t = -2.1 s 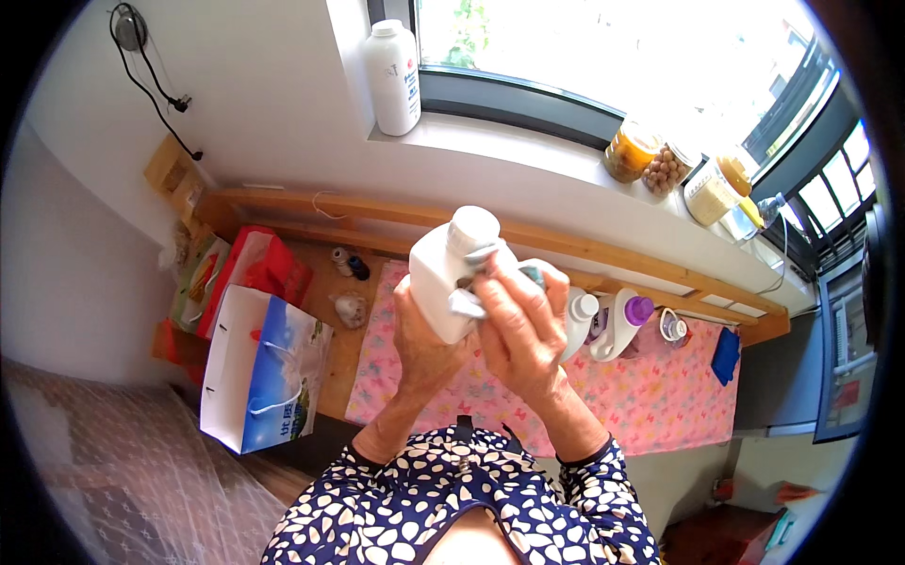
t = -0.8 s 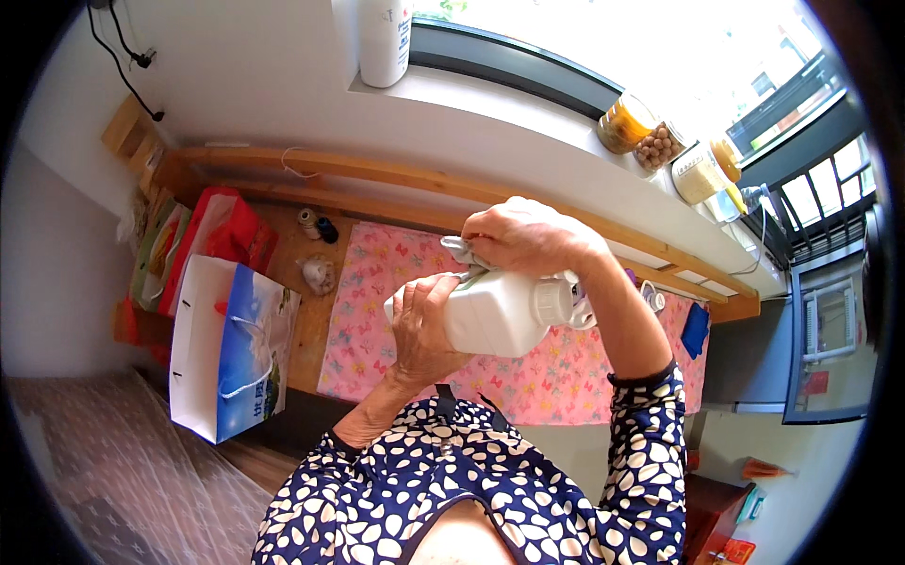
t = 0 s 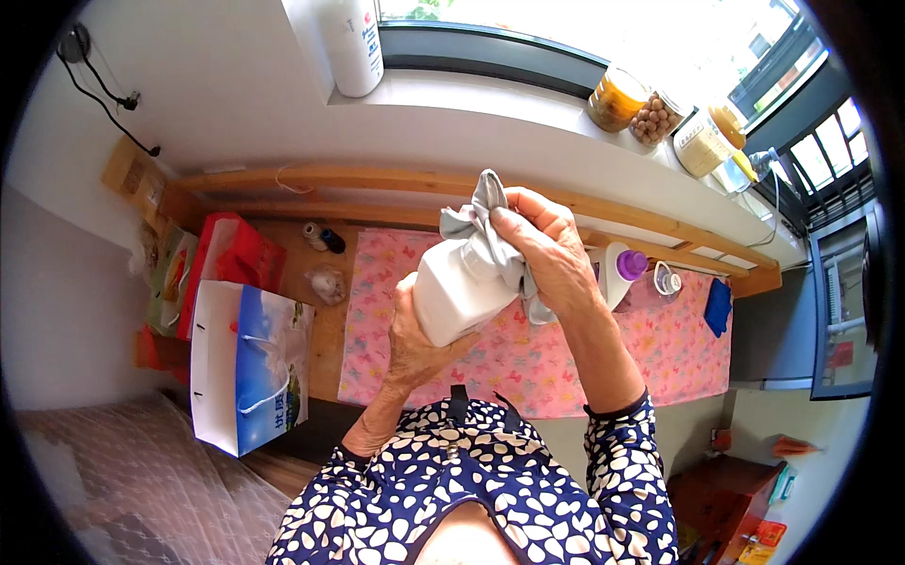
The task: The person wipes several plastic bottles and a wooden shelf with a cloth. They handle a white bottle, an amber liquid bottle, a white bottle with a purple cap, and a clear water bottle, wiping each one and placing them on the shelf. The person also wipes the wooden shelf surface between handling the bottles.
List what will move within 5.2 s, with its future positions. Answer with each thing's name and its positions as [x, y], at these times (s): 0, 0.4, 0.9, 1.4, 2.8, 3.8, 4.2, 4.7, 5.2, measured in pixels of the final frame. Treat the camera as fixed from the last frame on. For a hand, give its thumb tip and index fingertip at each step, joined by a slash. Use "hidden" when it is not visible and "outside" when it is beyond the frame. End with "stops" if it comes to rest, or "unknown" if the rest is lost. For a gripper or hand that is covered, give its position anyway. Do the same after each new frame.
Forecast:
white square bottle with green label: [455, 292] [425, 275] [416, 286] [372, 274] [404, 239] [391, 286] [392, 283] [419, 303] [456, 282]
grey cleaning cloth: [489, 237] [461, 243] [460, 218] [445, 292] [466, 314] [439, 263] [476, 313] [479, 287] [408, 229]
left hand: [478, 330]/[428, 277] [463, 309]/[412, 257] [444, 336]/[423, 275] [358, 328]/[379, 255] [427, 289]/[347, 223] [370, 333]/[374, 251] [369, 334]/[379, 250] [395, 343]/[410, 238] [478, 328]/[435, 252]
right hand: [493, 216]/[477, 209] [467, 261]/[465, 223] [469, 202]/[445, 193] [450, 331]/[450, 274] [430, 340]/[475, 263] [456, 256]/[446, 194] [489, 308]/[468, 276] [488, 264]/[451, 230] [463, 257]/[501, 205]

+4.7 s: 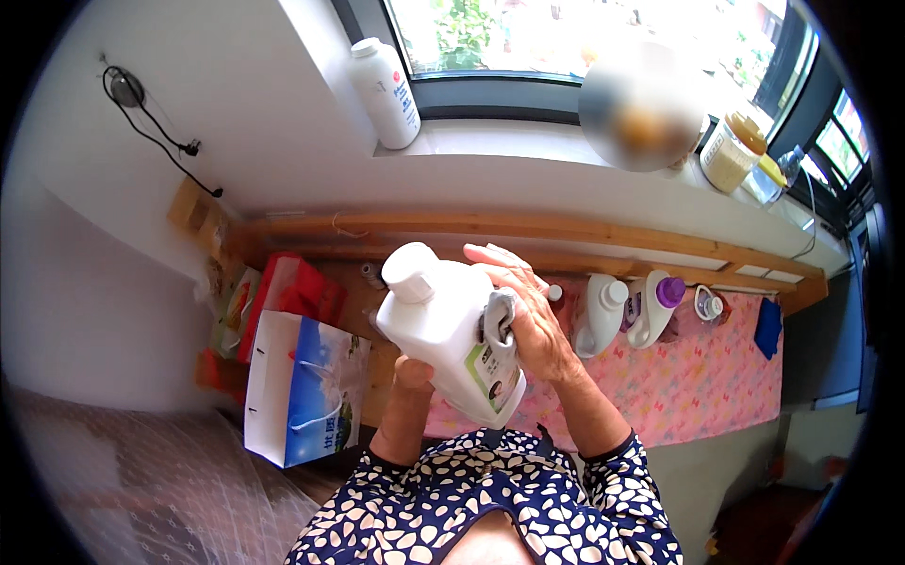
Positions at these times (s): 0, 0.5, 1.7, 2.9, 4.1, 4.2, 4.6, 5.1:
white square bottle with green label: [450, 332] [480, 313] [496, 316] [505, 324] [513, 324] [514, 323] [513, 322] [506, 320]
grey cleaning cloth: [499, 316] [441, 267] [469, 270] [477, 276] stops
left hand: [424, 364]/[444, 276] [504, 355]/[466, 288] [515, 366]/[489, 287] [519, 366]/[493, 292] [521, 371]/[503, 295] stops
right hand: [504, 296]/[475, 268] [481, 290]/[511, 243] [545, 323]/[514, 266] [560, 337]/[511, 269] [586, 324]/[542, 275] [583, 325]/[539, 275] [559, 325]/[548, 268] [566, 323]/[527, 277]

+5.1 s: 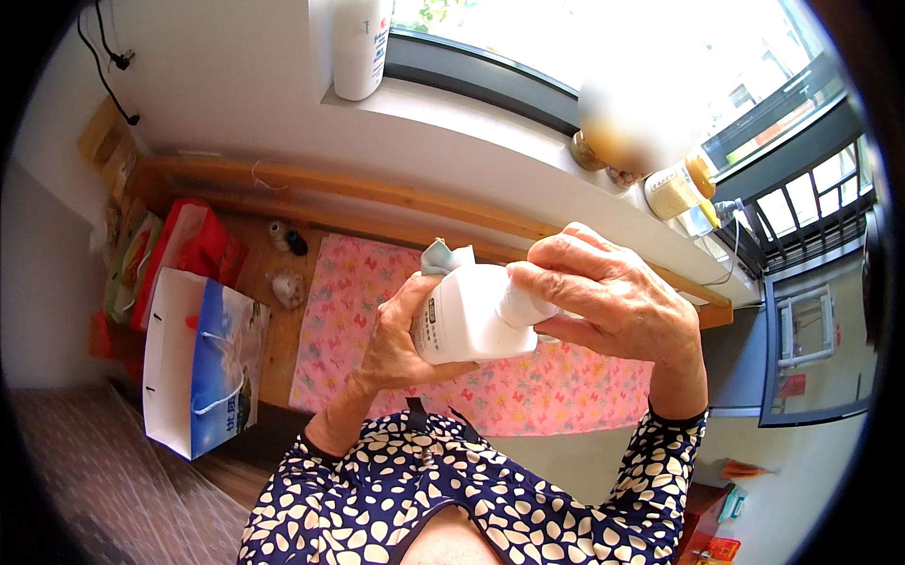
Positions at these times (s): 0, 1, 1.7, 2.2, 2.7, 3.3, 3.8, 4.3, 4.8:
white square bottle with green label: [474, 314] [463, 307] [460, 291] [462, 292] [454, 289] [462, 308] [455, 298] [459, 304] [407, 286]
grey cleaning cloth: [444, 257] [433, 246] [422, 231] [412, 230] [411, 233] [424, 243] [404, 230] [417, 233] [473, 262]
left hand: [477, 360]/[460, 279] [469, 358]/[450, 272] [468, 340]/[439, 256] [465, 336]/[433, 258] [472, 333]/[435, 259] [467, 355]/[440, 271] [450, 348]/[425, 258] [457, 351]/[434, 260] [404, 319]/[398, 245]
right hand: [543, 325]/[524, 276] [513, 312]/[509, 240] [524, 306]/[511, 211] [475, 272]/[505, 213] [469, 260]/[493, 221] [482, 303]/[498, 245] [487, 318]/[484, 227] [476, 298]/[489, 236] [471, 271]/[464, 239]

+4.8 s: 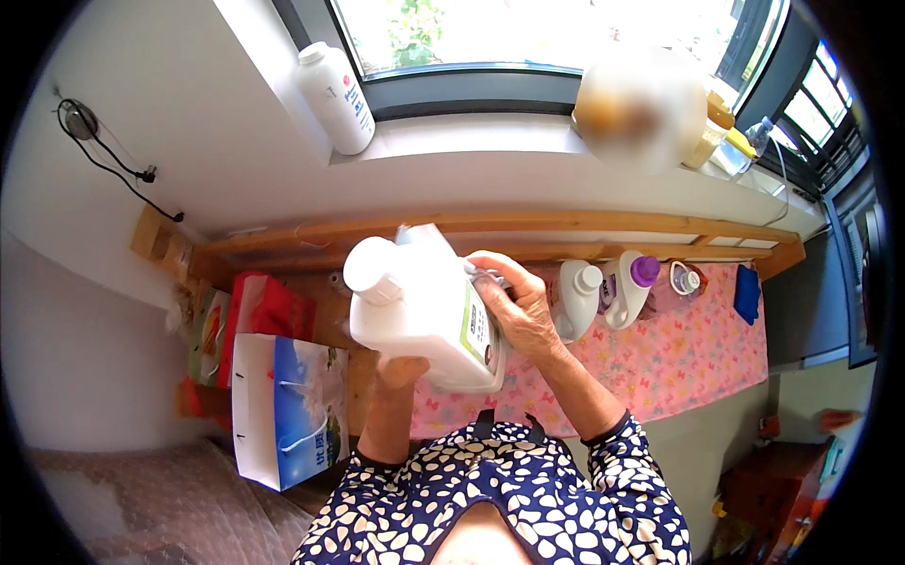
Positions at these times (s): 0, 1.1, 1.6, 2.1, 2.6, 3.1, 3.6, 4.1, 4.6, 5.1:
white square bottle with green label: [428, 311] [354, 295] [371, 313] [397, 293] [406, 314] [425, 321] [440, 326] [409, 322] [394, 297] [439, 327]
grey cleaning cloth: [481, 274] [404, 284] [401, 252] [480, 299] [455, 270] [451, 237] [447, 246] [490, 351] [471, 298] [410, 252]
left hand: [427, 341]/[416, 275] [359, 332]/[369, 262] [343, 350]/[349, 280] [367, 317]/[354, 265] [409, 347]/[395, 303] [449, 352]/[418, 292] [460, 361]/[430, 304] [388, 354]/[390, 310] [423, 339]/[359, 287] [456, 366]/[412, 302]
right hand: [480, 284]/[468, 255] [433, 364]/[414, 320] [441, 293]/[425, 266] [484, 314]/[472, 288] [460, 337]/[466, 281] [461, 299]/[457, 252] [493, 254]/[461, 236] [477, 325]/[457, 311] [464, 337]/[456, 294] [462, 256]/[427, 241]

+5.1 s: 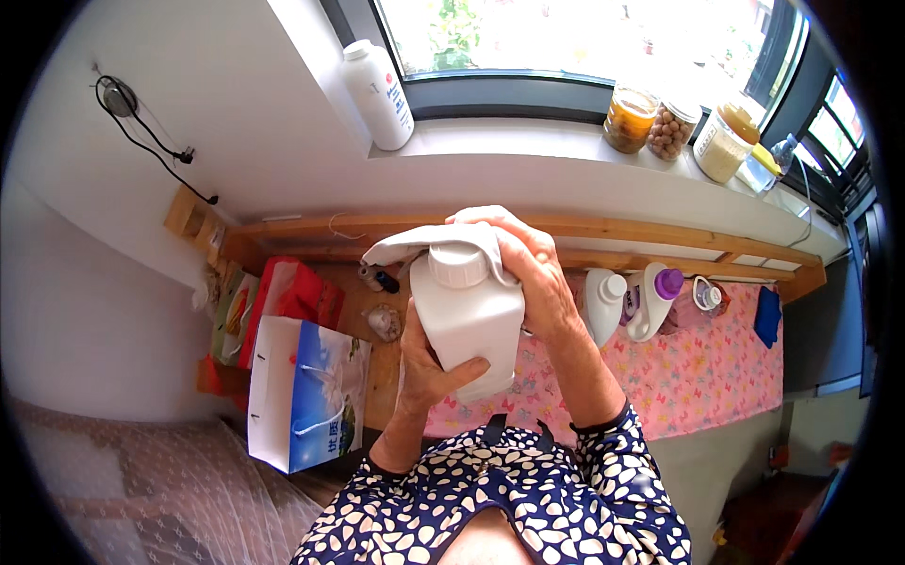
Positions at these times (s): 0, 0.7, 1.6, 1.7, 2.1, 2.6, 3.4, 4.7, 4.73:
white square bottle with green label: [467, 318] [406, 289] [432, 270] [431, 258] [450, 206] [420, 84] [427, 78] [419, 89] [419, 89]
grey cleaning cloth: [445, 240] [477, 309] [499, 380] [499, 369] [507, 324] [486, 302] [490, 303] [514, 333] [519, 341]
left hand: [479, 357]/[442, 291] [414, 325]/[392, 275] [455, 310]/[411, 261] [468, 300]/[416, 250] [491, 259]/[426, 214] [465, 120]/[403, 108] [465, 112]/[407, 104] [476, 181]/[431, 163] [481, 194]/[440, 175]
right hand: [495, 247]/[463, 232] [483, 314]/[468, 290] [502, 324]/[481, 323] [503, 310]/[481, 310] [510, 273]/[488, 279] [497, 294]/[487, 293] [489, 306]/[484, 298] [531, 322]/[512, 327] [538, 323]/[516, 332]

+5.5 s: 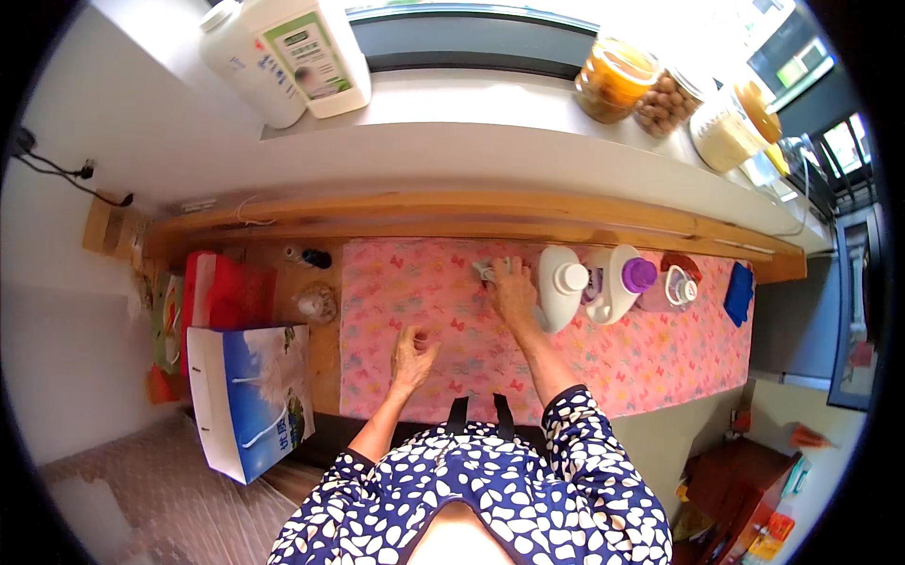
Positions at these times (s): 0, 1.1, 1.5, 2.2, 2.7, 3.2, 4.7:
grey cleaning cloth: [485, 271] [531, 313] [470, 370] [480, 398] [492, 367] [428, 314] [469, 456]
amber liquid bottle with white cap: hidden [450, 323] [426, 350] [435, 353] [444, 340] [435, 340] [376, 373]
left hand: [440, 345]/[426, 333] [486, 374]/[435, 313] [475, 403]/[431, 343] [464, 412]/[425, 344] [475, 401]/[427, 336] [452, 352]/[414, 325] [367, 430]/[381, 332]
right hand: [493, 284]/[494, 264] [576, 319]/[543, 280] [455, 409]/[462, 359] [501, 435]/[496, 400] [519, 332]/[484, 314] [428, 373]/[416, 334] [464, 418]/[440, 369]

